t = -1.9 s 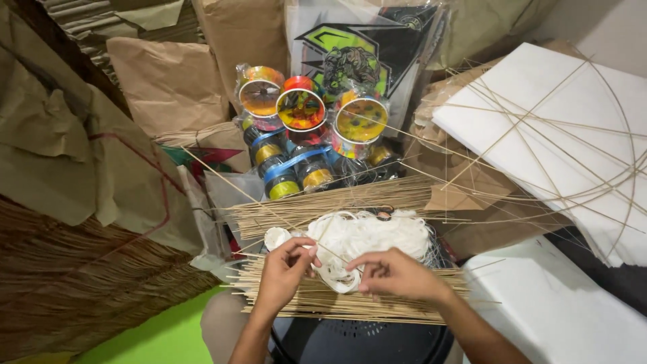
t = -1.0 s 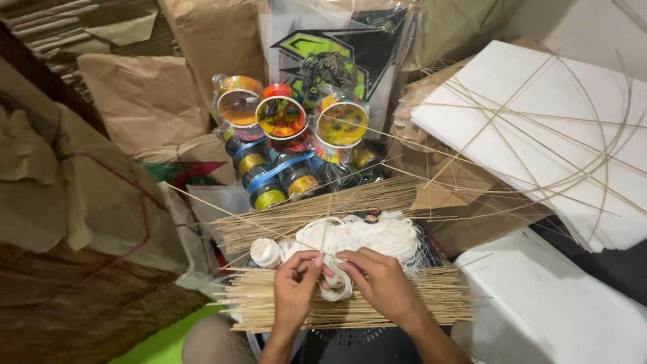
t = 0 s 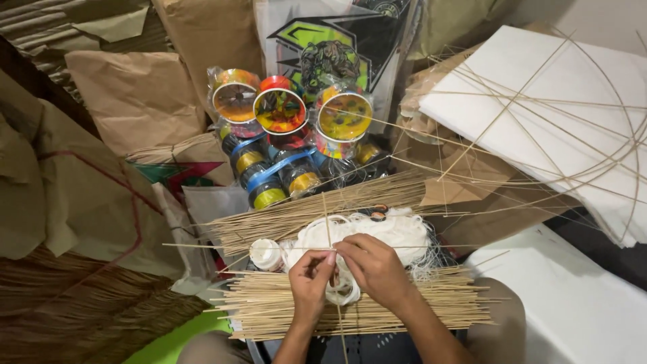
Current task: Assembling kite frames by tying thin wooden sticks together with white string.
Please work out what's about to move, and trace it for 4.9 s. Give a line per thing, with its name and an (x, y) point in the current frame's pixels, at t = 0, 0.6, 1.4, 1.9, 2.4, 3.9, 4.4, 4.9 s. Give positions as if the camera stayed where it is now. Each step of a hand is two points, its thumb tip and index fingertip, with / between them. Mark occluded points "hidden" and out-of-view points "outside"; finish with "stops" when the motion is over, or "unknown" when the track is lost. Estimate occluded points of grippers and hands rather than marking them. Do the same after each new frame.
left hand: (334, 258)/(336, 256) (334, 254)/(336, 253) (328, 256)/(330, 254) (330, 255)/(332, 253) (329, 254)/(332, 254) (311, 255)/(323, 250) (317, 256)/(323, 252) (317, 258)/(322, 253)

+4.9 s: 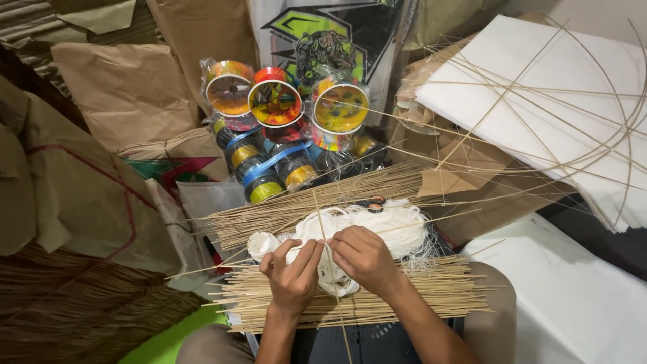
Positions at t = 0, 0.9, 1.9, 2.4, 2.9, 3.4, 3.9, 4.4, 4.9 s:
left hand: (316, 249)/(321, 244) (317, 245)/(323, 241) (314, 245)/(321, 241) (317, 247)/(322, 242) (315, 249)/(320, 242) (314, 246)/(322, 242) (314, 245)/(321, 241) (324, 249)/(319, 246) (329, 244)/(336, 247)

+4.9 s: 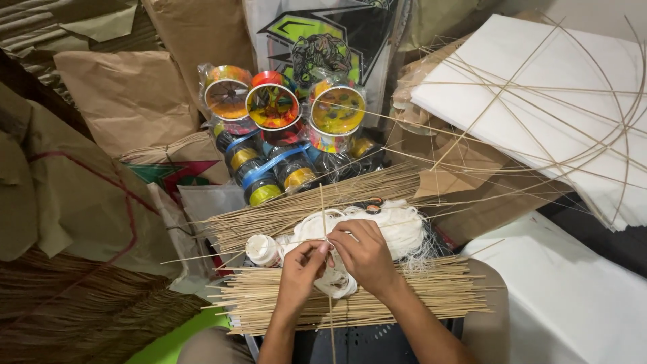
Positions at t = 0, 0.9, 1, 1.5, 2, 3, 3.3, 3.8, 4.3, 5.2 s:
crossed thin wooden sticks (kite frame): (326, 238) (329, 234) (330, 233) (323, 235) (323, 238) (334, 238) (335, 272) (329, 288) (322, 287) (295, 269)
left hand: (326, 245)/(334, 248) (325, 246)/(325, 261) (324, 251)/(325, 256) (309, 241)/(321, 239) (309, 243)/(321, 241) (329, 267)/(329, 259) (333, 280)/(338, 277) (324, 291)/(331, 296) (319, 288)/(329, 293) (295, 280)/(304, 283)
right hand: (331, 239)/(330, 237) (333, 239)/(332, 232) (334, 235)/(334, 231) (328, 239)/(329, 235) (329, 241)/(330, 243) (341, 237)/(340, 227) (340, 269)/(336, 263) (338, 288)/(334, 281) (337, 284)/(328, 277) (334, 273)/(329, 263)

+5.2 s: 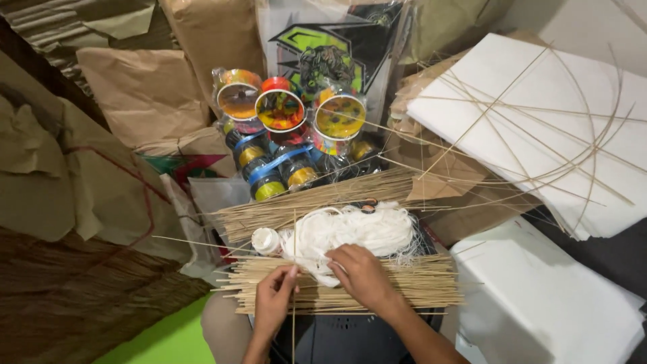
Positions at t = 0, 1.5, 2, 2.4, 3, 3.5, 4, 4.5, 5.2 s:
single strand of white string: hidden (325, 223) (336, 209) (347, 199) (341, 199) (337, 206) (335, 202) (333, 199) (330, 196)
left hand: (294, 270)/(302, 273) (304, 266)/(300, 256) (350, 232)/(350, 216) (348, 242)/(351, 235) (333, 216)/(332, 203) (338, 215)/(338, 211) (328, 211)/(327, 211) (323, 205)/(321, 208) (320, 205)/(320, 210)
right hand: (329, 265)/(324, 257) (325, 231)/(324, 229) (337, 210)/(335, 211) (356, 170)/(351, 168) (347, 181)/(342, 179) (335, 192)/(331, 192) (343, 190)/(339, 188) (345, 189)/(341, 187) (353, 185)/(341, 178)

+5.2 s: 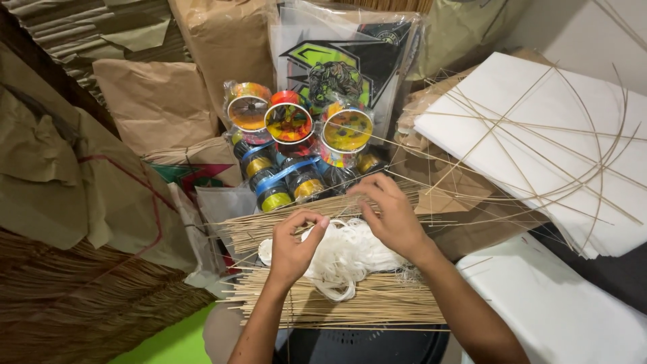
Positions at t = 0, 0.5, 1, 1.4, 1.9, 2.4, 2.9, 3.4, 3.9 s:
single strand of white string: (338, 211) (335, 220) (332, 218) (337, 221) (329, 209) (339, 206) (351, 205) (366, 195) (358, 206)
left hand: (328, 220)/(327, 225) (333, 220)/(334, 222) (313, 210)/(318, 211) (339, 217)/(337, 218) (311, 213)/(312, 202) (358, 236)/(305, 168) (360, 226)/(362, 216) (359, 259)/(356, 226) (381, 245)/(385, 239)
right hand: (360, 200)/(349, 194) (339, 224)/(337, 220) (348, 233)/(351, 231) (337, 234)/(330, 197) (349, 208)/(341, 206) (340, 207)/(335, 205) (346, 197)/(337, 199) (382, 157)/(373, 159) (345, 180)/(343, 191)

